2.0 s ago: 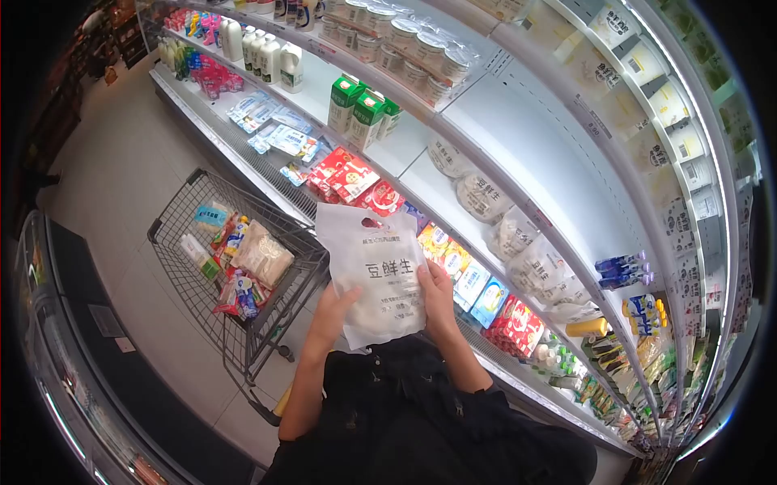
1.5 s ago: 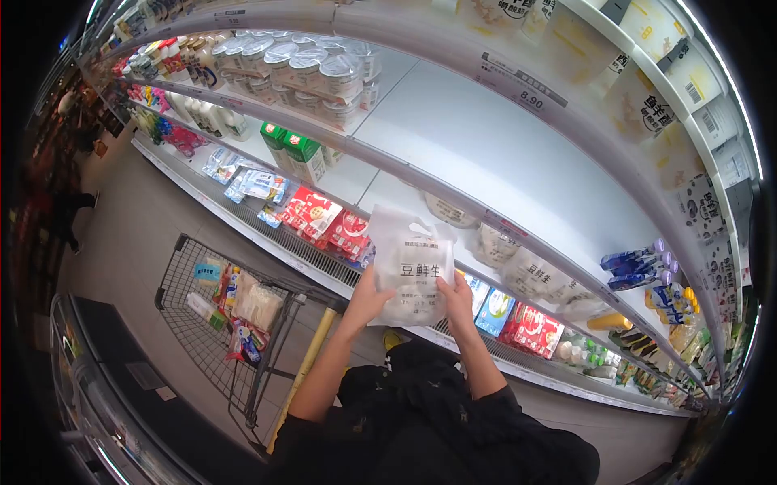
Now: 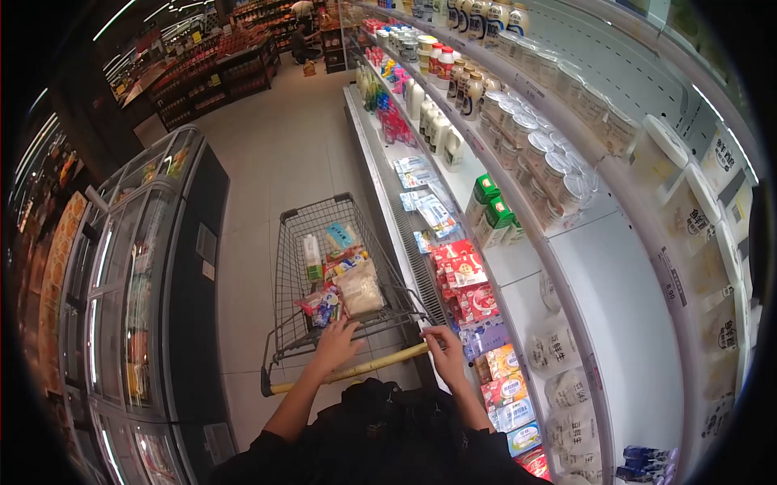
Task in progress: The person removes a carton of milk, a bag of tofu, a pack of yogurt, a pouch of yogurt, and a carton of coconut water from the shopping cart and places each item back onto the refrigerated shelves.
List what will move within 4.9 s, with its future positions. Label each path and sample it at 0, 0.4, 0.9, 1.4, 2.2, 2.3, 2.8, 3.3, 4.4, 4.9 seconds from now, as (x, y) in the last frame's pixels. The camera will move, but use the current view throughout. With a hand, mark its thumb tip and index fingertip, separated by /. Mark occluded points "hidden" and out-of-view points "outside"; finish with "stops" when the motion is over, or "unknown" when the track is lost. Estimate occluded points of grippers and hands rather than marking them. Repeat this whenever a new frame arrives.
shopping cart with yellow handle: (340, 281) (338, 292) (326, 293) (324, 288) (320, 275) (320, 271) (324, 261) stops
beige food bag: (359, 289) (359, 289) (359, 289) (359, 289) (359, 289) (354, 285) (355, 289) (353, 286) (336, 223) (330, 218)
left hand: (360, 341)/(359, 325) (333, 346)/(326, 342) (322, 349)/(314, 345) (313, 340)/(307, 336) (309, 324)/(300, 325) (310, 318)/(300, 320) (314, 306)/(304, 309) (322, 309)/(312, 311) (325, 311)/(315, 314) (328, 311)/(319, 313)
right hand: (427, 336)/(424, 331) (358, 356)/(361, 325) (334, 343)/(339, 329) (326, 337)/(334, 324) (333, 280)/(343, 277) (338, 272)/(351, 268) (350, 276)/(366, 278) (351, 278)/(369, 279) (337, 226)/(344, 222) (325, 219)/(329, 216)

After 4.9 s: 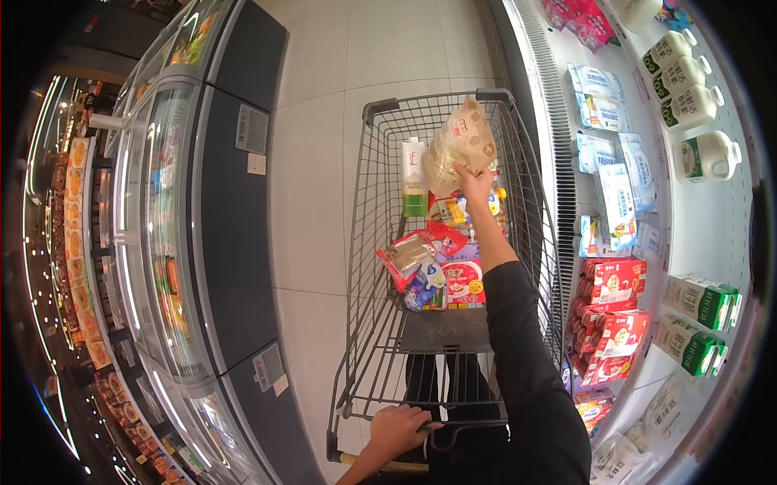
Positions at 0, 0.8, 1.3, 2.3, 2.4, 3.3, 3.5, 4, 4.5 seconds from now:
red yogurt multipack: (463, 281) (463, 281) (466, 283) (461, 296) (463, 297) (437, 404) (439, 414) (432, 455) (437, 472)
left hand: (441, 426)/(424, 424) (438, 425)/(424, 423) (442, 428)/(429, 425) (412, 424)/(432, 393) (409, 402)/(422, 371) (377, 380)/(385, 345) (370, 383)/(384, 357) (356, 416)/(377, 379) (338, 456)/(370, 408)
right hand: (454, 162)/(461, 154) (483, 253)/(491, 244) (474, 275)/(491, 262) (471, 285)/(487, 274) (471, 292)/(493, 278) (537, 397)/(525, 372) (534, 421)/(528, 386) (528, 457)/(542, 419) (516, 449)/(531, 419)

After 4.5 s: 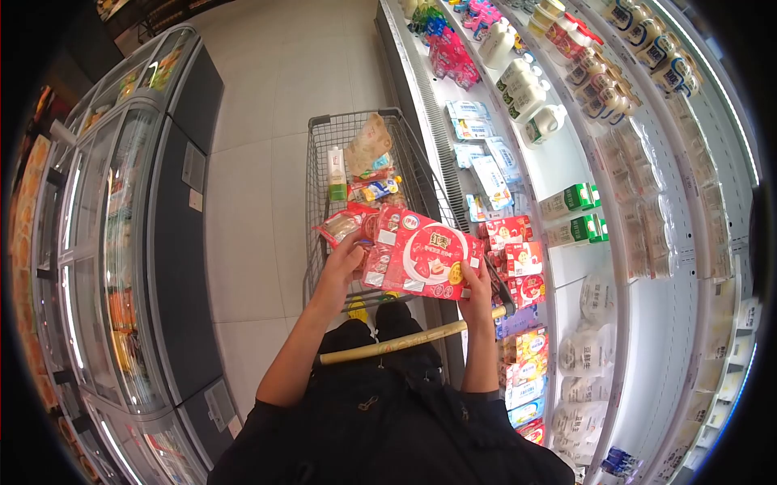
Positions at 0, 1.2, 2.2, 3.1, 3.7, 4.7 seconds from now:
red yogurt multipack: (424, 256) (412, 282) (452, 267) (538, 330) (518, 331) (523, 290)
left hand: (362, 246)/(368, 231) (338, 250)/(386, 224) (404, 248)/(415, 241) (522, 334)/(518, 310) (503, 337)/(492, 323) (494, 355)/(489, 353)
right hand: (466, 262)/(465, 248) (467, 275)/(459, 261) (506, 284)/(501, 270) (547, 347)/(539, 335) (524, 341)/(521, 335) (536, 298)/(536, 296)

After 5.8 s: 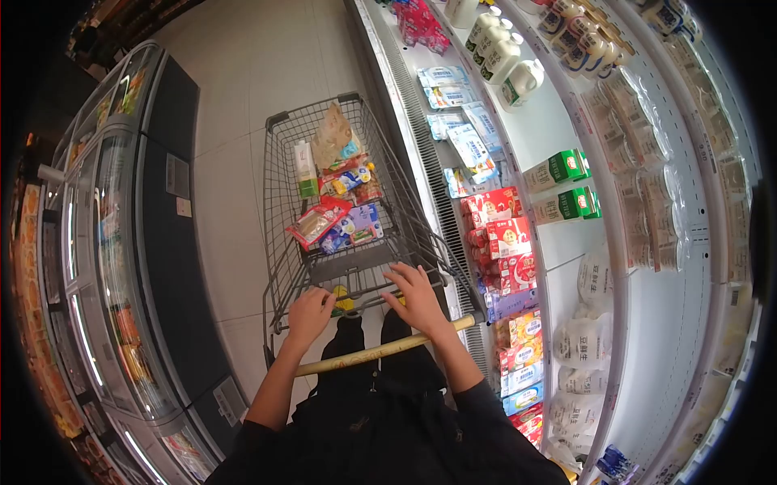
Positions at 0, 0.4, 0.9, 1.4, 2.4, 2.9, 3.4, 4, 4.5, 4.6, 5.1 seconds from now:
shopping cart with yellow handle: (346, 218) (339, 220) (334, 205) (329, 193) (337, 227) (357, 279) (367, 306) stops
purple blueberry yogurt multipack: (359, 224) (359, 224) (359, 224) (359, 224) (359, 224) (359, 224) (359, 224) (359, 224) (385, 283) stops
small pink and green box: hidden hidden hidden hidden (373, 267) (373, 267) (373, 267) (373, 267) (373, 267) (393, 297) (388, 291)
left hand: (334, 297)/(328, 300) (330, 294)/(326, 297) (320, 271)/(316, 276) (318, 248)/(314, 252) (332, 296)/(327, 298) (351, 359)/(349, 357) (369, 361)/(364, 359) (374, 330)/(374, 329) (385, 315)/(380, 300) (389, 312)/(387, 296) (390, 304)/(384, 295)
right hand: (386, 295)/(387, 274) (374, 281)/(381, 279) (364, 259)/(371, 259) (359, 240)/(366, 239) (375, 290)/(381, 291) (389, 360)/(398, 353) (395, 373)/(401, 357) (399, 294)/(404, 291) (396, 288)/(404, 280) (396, 287)/(403, 280) (404, 276)/(403, 277)

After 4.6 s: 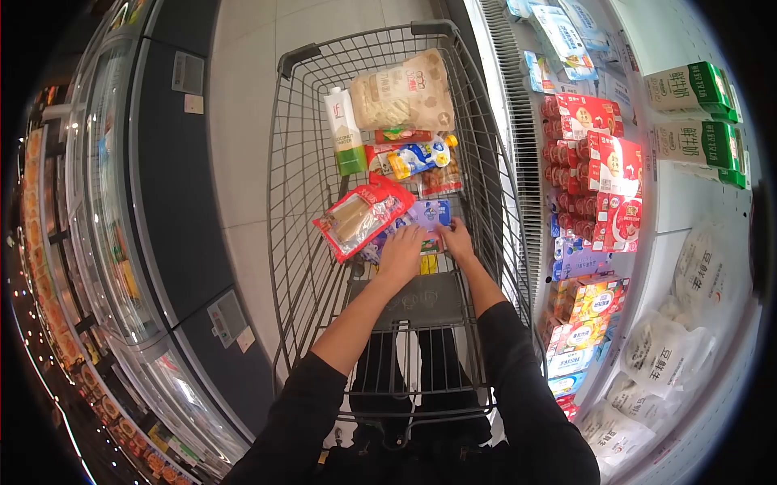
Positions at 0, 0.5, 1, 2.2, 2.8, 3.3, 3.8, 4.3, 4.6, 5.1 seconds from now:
purple blueberry yogurt multipack: (422, 221) (421, 223) (418, 223) (423, 273) (488, 444) (540, 425) hidden outside outside (645, 461)
small pink and green box: (429, 244) (425, 226) (378, 164) stops
red-edged clear snack packet: (363, 217) (363, 217) (367, 214) (361, 220) (358, 201) stops
left hand: (421, 257)/(422, 229) (424, 242)/(417, 229) (368, 199)/(353, 182) (360, 259)/(351, 247) (365, 354)/(377, 307) unknown
right hand: (437, 225)/(447, 219) (450, 211)/(447, 216) (434, 217)/(448, 211) (432, 260)/(465, 230) (590, 357)/(566, 327) (576, 355)/(532, 336) (595, 387)/(550, 406) (634, 382)/(616, 340) (631, 394)/(617, 350) (648, 402)/(645, 370)

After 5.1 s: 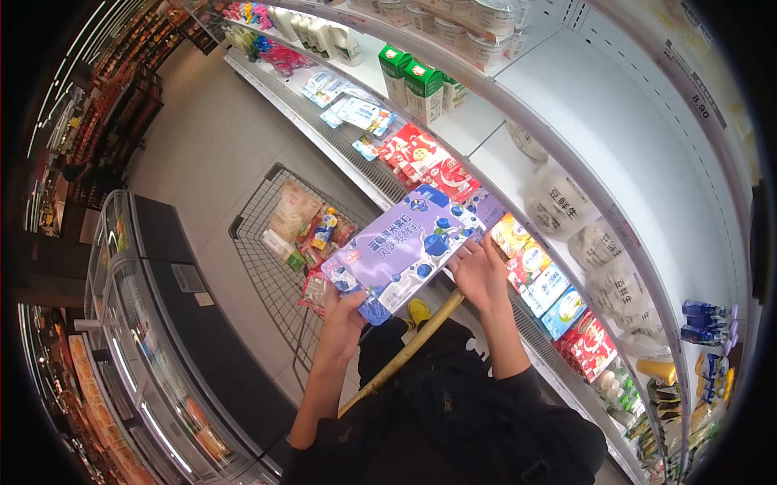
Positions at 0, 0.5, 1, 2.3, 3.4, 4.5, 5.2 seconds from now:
shopping cart with yellow handle: (318, 269) (318, 269) (318, 269) (333, 265) (321, 270) (310, 277) (276, 246)
purple blueberry yogurt multipack: (403, 252) (465, 226) (471, 219) (476, 216) stops
left hand: (357, 289)/(353, 268) (440, 234)/(419, 227) (465, 221)/(442, 211) (446, 242)/(438, 246) (416, 261)/(420, 241) (384, 306)/(380, 298) (283, 296)/(287, 302)
right hand: (486, 235)/(457, 226) (503, 233)/(491, 225) (486, 229)/(471, 228) (489, 222)/(498, 211) (365, 296)/(362, 272) (334, 302)/(337, 296) (301, 265)/(313, 265)

